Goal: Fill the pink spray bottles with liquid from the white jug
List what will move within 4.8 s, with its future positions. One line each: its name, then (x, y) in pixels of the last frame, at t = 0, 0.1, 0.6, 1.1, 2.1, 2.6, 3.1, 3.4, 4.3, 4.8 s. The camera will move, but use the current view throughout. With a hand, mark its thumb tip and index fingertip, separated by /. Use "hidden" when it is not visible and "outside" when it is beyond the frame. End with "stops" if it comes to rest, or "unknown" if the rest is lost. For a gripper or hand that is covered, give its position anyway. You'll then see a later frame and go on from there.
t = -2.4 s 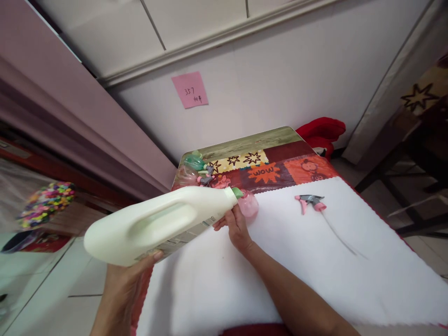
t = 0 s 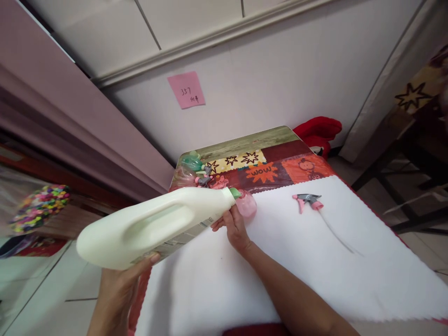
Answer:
white jug with green spout: (155, 227) (155, 226) (154, 226) (154, 226) (155, 226) (155, 227) (154, 227) (154, 227) (156, 227) (173, 226)
left hand: (162, 250)/(142, 222) (162, 249)/(142, 222) (162, 250)/(141, 221) (163, 250)/(143, 222) (163, 251)/(144, 224) (161, 251)/(144, 227) (162, 250)/(142, 223) (162, 250)/(143, 223) (164, 249)/(145, 225) (171, 255)/(159, 236)
right hand: (224, 210)/(221, 206) (224, 210)/(221, 205) (224, 210)/(221, 206) (224, 210)/(221, 206) (224, 210)/(221, 206) (225, 210)/(221, 206) (225, 210)/(221, 207) (225, 210)/(221, 207) (224, 210)/(221, 206) (202, 228)/(210, 199)

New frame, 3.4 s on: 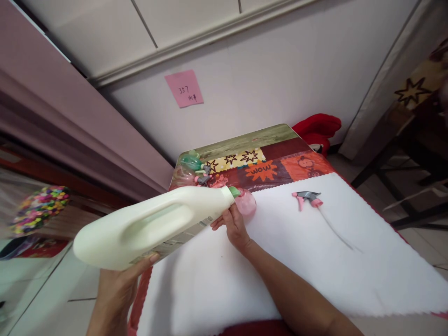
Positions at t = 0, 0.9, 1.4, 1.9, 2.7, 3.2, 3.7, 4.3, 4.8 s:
white jug with green spout: (153, 227) (155, 226) (172, 226) (175, 223) (163, 223) stops
pink and grey spray head with tube: (309, 197) (309, 197) (309, 197) (309, 197) (309, 197) (309, 197) (303, 172) (249, 152) (248, 181)
left hand: (161, 249)/(142, 223) (163, 249)/(144, 225) (171, 254)/(159, 235) (179, 246)/(175, 237) (235, 237)/(225, 221) (257, 217)/(229, 198) (255, 216)/(237, 200) (253, 218)/(237, 202) unknown
right hand: (224, 208)/(220, 206) (223, 209)/(221, 204) (201, 226)/(209, 198) (160, 238)/(175, 196) (264, 223)/(266, 209) (307, 201)/(319, 201) (297, 179)/(302, 182) (229, 165)/(237, 158) (236, 188)/(241, 183)

